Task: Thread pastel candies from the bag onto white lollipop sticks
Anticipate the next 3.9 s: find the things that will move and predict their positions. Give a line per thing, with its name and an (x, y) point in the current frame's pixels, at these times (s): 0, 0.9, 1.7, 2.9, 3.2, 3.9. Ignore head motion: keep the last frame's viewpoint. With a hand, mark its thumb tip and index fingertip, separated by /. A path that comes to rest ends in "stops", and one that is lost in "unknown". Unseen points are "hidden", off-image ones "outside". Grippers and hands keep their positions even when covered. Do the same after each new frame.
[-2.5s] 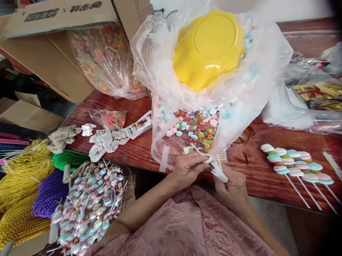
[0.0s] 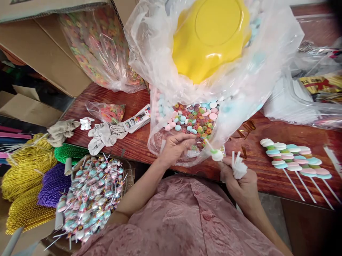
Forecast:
bundle of white lollipop sticks: (238, 168) (217, 179) (227, 165) (216, 169) (212, 169) (217, 173)
lollipop stick with white and green candies: (216, 154) (206, 159) (215, 156) (206, 157) stops
green gummy ring: (213, 151) (202, 156) (212, 152) (203, 154) (199, 153) (200, 154)
pink and blue candy: hidden hidden (178, 128) (178, 128) (179, 137) (188, 141)
left hand: (199, 143)/(199, 143) (200, 148)/(195, 142) (167, 130)/(168, 131) (171, 133)/(176, 130) (183, 141)/(180, 128) (193, 146)/(188, 140)
right hand: (221, 167)/(217, 170) (219, 173)/(208, 166) (228, 169)/(217, 165) (219, 169)/(207, 160) (215, 168)/(202, 159) (217, 173)/(204, 165)

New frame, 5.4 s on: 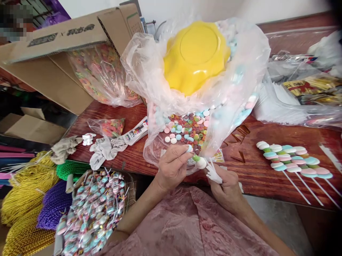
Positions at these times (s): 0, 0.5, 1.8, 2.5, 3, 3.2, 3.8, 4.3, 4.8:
bundle of white lollipop sticks: (214, 174) (229, 169) (222, 171) (218, 170) (203, 166) (208, 166) (211, 173) (220, 170) (211, 169)
lollipop stick with white and green candies: (201, 162) (207, 159) (208, 160) (205, 159) (192, 155) (197, 155) (200, 165) (206, 161) (199, 159)
green gummy ring: (196, 158) hidden (209, 160) (206, 160) hidden hidden hidden (208, 162) hidden
pink and blue candy: (189, 149) (202, 157) (205, 156) (202, 156) (191, 153) (194, 152) (198, 164) (203, 158) (197, 158)
left hand: (187, 158)/(194, 157) (202, 175)/(214, 167) (187, 134)/(185, 136) (186, 142)/(183, 141) (185, 153)/(185, 149) (185, 151)/(178, 135) (200, 161)/(202, 158) (175, 141)/(174, 140) (185, 149)/(184, 143)
right hand: (212, 173)/(207, 181) (211, 170)/(207, 175) (224, 176)/(211, 169) (220, 173)/(209, 170) (211, 173)/(201, 171) (211, 172)/(201, 170) (210, 173)/(204, 177) (217, 171)/(213, 178) (214, 172)/(204, 169)

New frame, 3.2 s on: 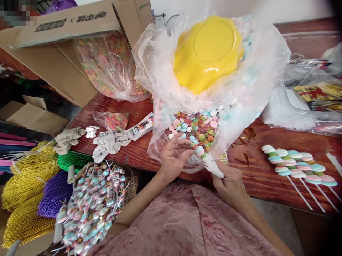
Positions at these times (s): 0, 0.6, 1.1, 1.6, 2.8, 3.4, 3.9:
bundle of white lollipop sticks: (213, 166) (216, 173) (226, 170) (216, 170) (213, 171) (209, 172) (212, 166)
lollipop stick with white and green candies: (202, 154) (206, 164) (212, 160) (203, 158) (203, 158) (200, 158) (201, 155)
pink and blue candy: (200, 151) (205, 163) (210, 157) (203, 157) (202, 157) (199, 156) (201, 154)
white round candy: hidden hidden hidden (186, 145) (191, 146) stops
left hand: (192, 150)/(186, 133) (207, 161)/(208, 158) (179, 139)/(178, 138) (191, 148)/(190, 142) (196, 150)/(194, 143) (195, 149)/(198, 147) (194, 152)/(197, 146)
right hand: (216, 172)/(205, 169) (216, 173)/(209, 177) (222, 172)/(218, 179) (219, 173)/(209, 168) (220, 176)/(213, 178) (214, 175)/(208, 181) (214, 171)/(210, 177)

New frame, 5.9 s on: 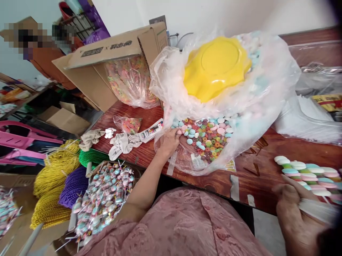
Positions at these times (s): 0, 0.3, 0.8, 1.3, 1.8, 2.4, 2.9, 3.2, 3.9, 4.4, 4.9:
bundle of white lollipop sticks: (318, 210) (292, 176) (280, 177) (219, 163) (233, 172) (236, 170) (238, 180) (238, 173) (234, 173) (236, 177) (263, 173)
lollipop stick with pink candy: hidden hidden (261, 167) (210, 159) (209, 161) (209, 159) (209, 162) (214, 162) (215, 162) (217, 165) (234, 159)
pink round candy: hidden hidden (187, 135) (202, 147) (198, 146) (198, 146) (201, 148) (208, 151) (206, 150) (211, 153) (227, 148)
left hand: (180, 133)/(180, 130) (178, 135)/(180, 134) (191, 138)/(191, 132) (205, 152)/(203, 143) (202, 148)/(198, 140) (201, 149)/(198, 142) (204, 154)/(205, 149) (207, 157)/(209, 151) (206, 151)/(206, 146) (210, 158)/(214, 152) (213, 144)/(215, 142)
right hand: (284, 183)/(277, 176) (269, 174)/(267, 165) (251, 174)/(244, 176) (209, 167)/(207, 177) (215, 172)/(214, 179) (215, 171)/(209, 166) (213, 175)/(207, 166) (217, 172)/(212, 166) (221, 175)/(214, 167) (222, 178)/(215, 170) (234, 171)/(231, 166)

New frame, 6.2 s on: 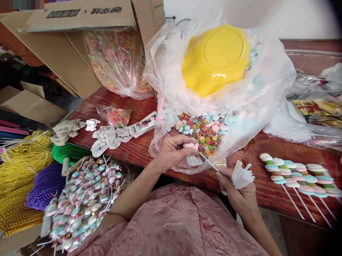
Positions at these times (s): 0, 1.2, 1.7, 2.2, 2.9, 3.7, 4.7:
bundle of white lollipop sticks: (242, 176) (244, 186) (248, 176) (234, 169) (212, 168) (215, 174) (217, 176)
lollipop stick with pink candy: (210, 164) (213, 169) (221, 164) (219, 160) (203, 160) (205, 165) (207, 168)
pink round candy: (191, 146) (205, 157) (224, 165) (219, 161) (213, 164) (206, 167) (208, 170)
red gummy ring: hidden hidden hidden hidden (196, 151) (196, 156) (205, 166)
left hand: (203, 153)/(200, 145) (206, 157)/(214, 155) (222, 172)/(231, 160) (189, 142)/(188, 142) (200, 153)/(195, 150) (198, 159)/(195, 158) (207, 165)/(205, 164)
right hand: (218, 175)/(213, 170) (217, 179)/(211, 173) (222, 171)/(216, 168) (224, 171)/(221, 178) (217, 174)/(206, 170) (215, 178)/(204, 175) (210, 176)/(209, 188)

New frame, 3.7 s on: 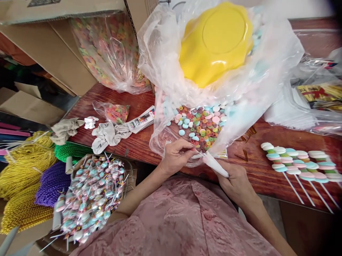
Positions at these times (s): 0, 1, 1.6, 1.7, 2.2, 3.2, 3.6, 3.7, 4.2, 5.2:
bundle of white lollipop sticks: (215, 165) (217, 167) (243, 168) (244, 166) (235, 166) (229, 166) (222, 160) (220, 161) (224, 165) (233, 160)
lollipop stick with pink candy: (205, 157) (207, 160) (226, 160) (227, 158) (220, 157) (216, 157) (210, 154) (209, 154) (211, 154) (218, 156)
pink round candy: (207, 159) (208, 162) (227, 160) (228, 158) (221, 158) (216, 158) (212, 154) (210, 154) (211, 155) (218, 157)
red gummy ring: (196, 149) (205, 158) (223, 155) (224, 154) (217, 154) (213, 154) (208, 152) (207, 152) (207, 150) hidden
blue round candy: hidden hidden hidden hidden hidden hidden (198, 139) (198, 140) (202, 139) (215, 149)
left hand: (198, 152)/(195, 151) (207, 157)/(205, 156) (190, 134)/(193, 135) (192, 137)/(195, 135) (180, 131)/(185, 132) (187, 126)/(192, 126) (199, 141)/(200, 136) (201, 143)/(200, 136) (201, 142)/(205, 138) (207, 150)/(215, 142)
right hand: (216, 169)/(205, 166) (211, 168)/(210, 179) (227, 169)/(227, 178) (228, 168)/(226, 175) (224, 167)/(219, 172) (221, 166)/(223, 179) (216, 163)/(214, 173) (216, 164)/(211, 169) (214, 164)/(213, 175) (219, 163)/(216, 169)

